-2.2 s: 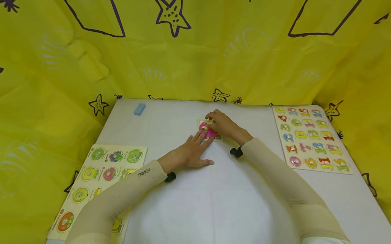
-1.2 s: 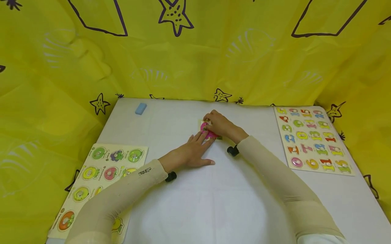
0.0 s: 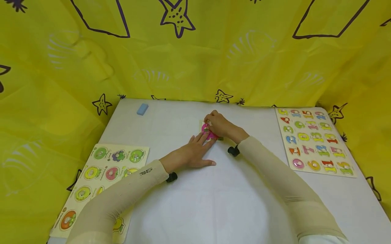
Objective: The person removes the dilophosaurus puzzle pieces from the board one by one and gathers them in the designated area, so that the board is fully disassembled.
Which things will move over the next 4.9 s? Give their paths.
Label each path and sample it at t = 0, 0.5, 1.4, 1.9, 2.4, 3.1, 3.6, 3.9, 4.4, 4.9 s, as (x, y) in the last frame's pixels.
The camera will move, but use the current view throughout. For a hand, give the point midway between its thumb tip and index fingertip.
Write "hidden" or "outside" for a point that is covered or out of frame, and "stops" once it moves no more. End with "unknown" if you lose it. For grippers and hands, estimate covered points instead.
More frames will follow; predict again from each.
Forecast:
pink dinosaur head puzzle piece: (205, 125) (205, 125) (205, 125) (205, 125) (205, 125) (205, 125) (205, 125) (206, 124) (210, 120) (235, 120)
right hand: (208, 125) (207, 126) (208, 126) (207, 126) (208, 124) (208, 124) (209, 122) (209, 122) (214, 116) (238, 116)

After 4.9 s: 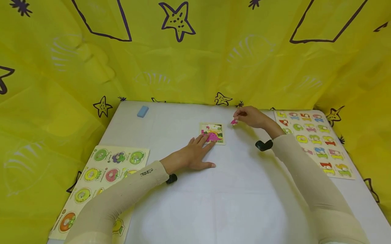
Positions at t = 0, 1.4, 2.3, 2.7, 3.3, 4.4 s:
pink dinosaur head puzzle piece: (234, 122) (240, 129) hidden hidden (240, 129) (240, 129)
right hand: (237, 119) (243, 125) (227, 125) (217, 127) (213, 126) (213, 127)

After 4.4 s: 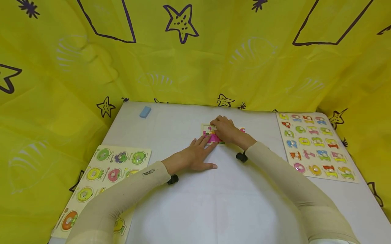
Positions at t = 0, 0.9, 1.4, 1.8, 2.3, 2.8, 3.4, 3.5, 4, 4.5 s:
white and pink puzzle piece: (211, 128) (211, 128) (212, 127) (212, 128) (215, 126) (223, 123) (254, 129) stops
right hand: (215, 129) (215, 128) (216, 126) (217, 126) (221, 124) (230, 122) (260, 126) (262, 128) stops

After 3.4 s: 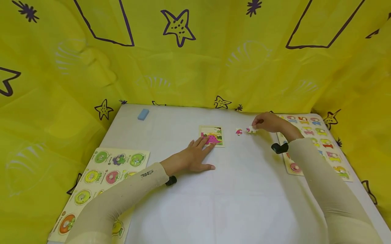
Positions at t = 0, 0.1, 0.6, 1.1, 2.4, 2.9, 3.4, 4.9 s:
right hand: (256, 127) (259, 129) (259, 130) (258, 130) (220, 129) (220, 130) (220, 130) (224, 127)

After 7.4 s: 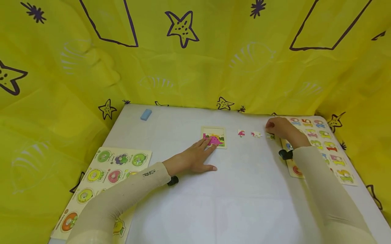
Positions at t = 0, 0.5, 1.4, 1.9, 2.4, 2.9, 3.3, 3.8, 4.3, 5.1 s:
pink dinosaur neck puzzle piece: (206, 137) (206, 137) (206, 137) (206, 137) (206, 137) (206, 137) (206, 137) (207, 137) (207, 136) (228, 126)
right hand: (270, 130) (256, 129) (215, 136) (211, 136) (212, 136) (212, 136) (211, 136) (211, 136) (211, 136) (233, 126)

